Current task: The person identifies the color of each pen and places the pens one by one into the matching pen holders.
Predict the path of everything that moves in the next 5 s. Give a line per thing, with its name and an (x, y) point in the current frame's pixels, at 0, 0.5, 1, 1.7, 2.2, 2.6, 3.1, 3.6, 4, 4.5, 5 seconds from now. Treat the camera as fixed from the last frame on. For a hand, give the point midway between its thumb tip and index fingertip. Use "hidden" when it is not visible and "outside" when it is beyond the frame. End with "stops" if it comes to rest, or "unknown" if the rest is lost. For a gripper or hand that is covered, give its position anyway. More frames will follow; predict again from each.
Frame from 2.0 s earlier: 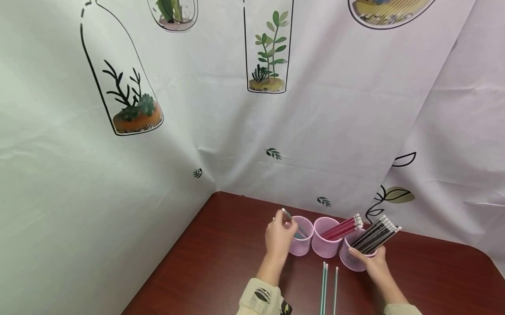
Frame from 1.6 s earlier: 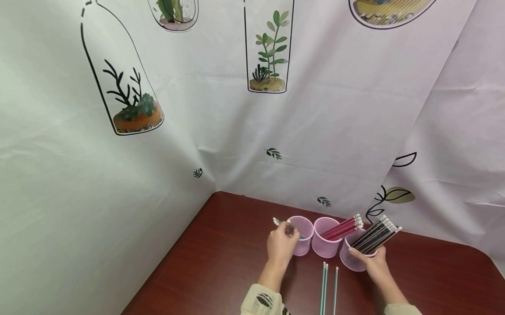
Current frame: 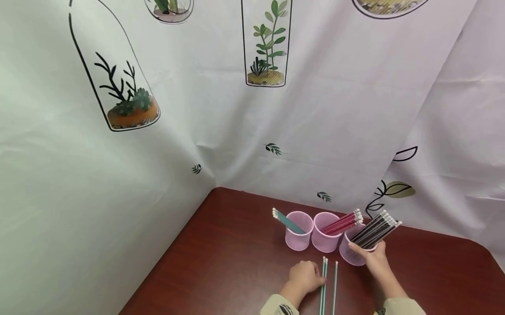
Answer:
teal pencil with white eraser: (322, 288) (317, 287) (316, 277) (316, 259) (311, 240) (298, 218) (293, 219) (290, 227) stops
left hand: (321, 284) (316, 284) (316, 275) (315, 251) (307, 234) (294, 213) (286, 217) (287, 232) (286, 232) (287, 234) (321, 279)

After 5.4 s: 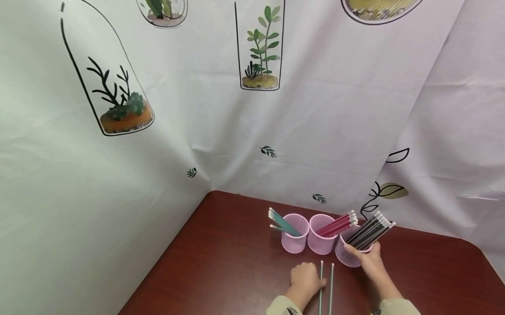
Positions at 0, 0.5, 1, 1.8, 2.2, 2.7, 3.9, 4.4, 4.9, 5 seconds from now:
teal pencil with white eraser: (320, 291) (319, 291) (317, 280) (306, 249) (294, 229) (289, 226) (286, 229) hidden hidden hidden
left hand: (319, 285) (317, 284) (318, 273) (298, 233) (285, 219) (283, 221) (279, 231) (323, 277) (330, 293) (329, 293)

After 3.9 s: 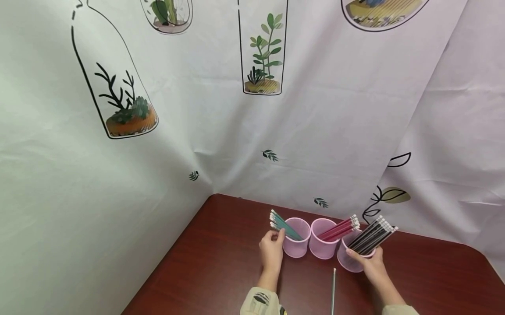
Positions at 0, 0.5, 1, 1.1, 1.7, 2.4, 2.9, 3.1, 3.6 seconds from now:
teal pencil with white eraser: (333, 295) (333, 295) (333, 297) (332, 297) (330, 296) (333, 284) (325, 268) (323, 259) (307, 231)
left hand: (281, 235) (325, 282) (332, 299) (331, 298) (330, 298) (336, 278) (327, 261) (323, 251) (304, 224)

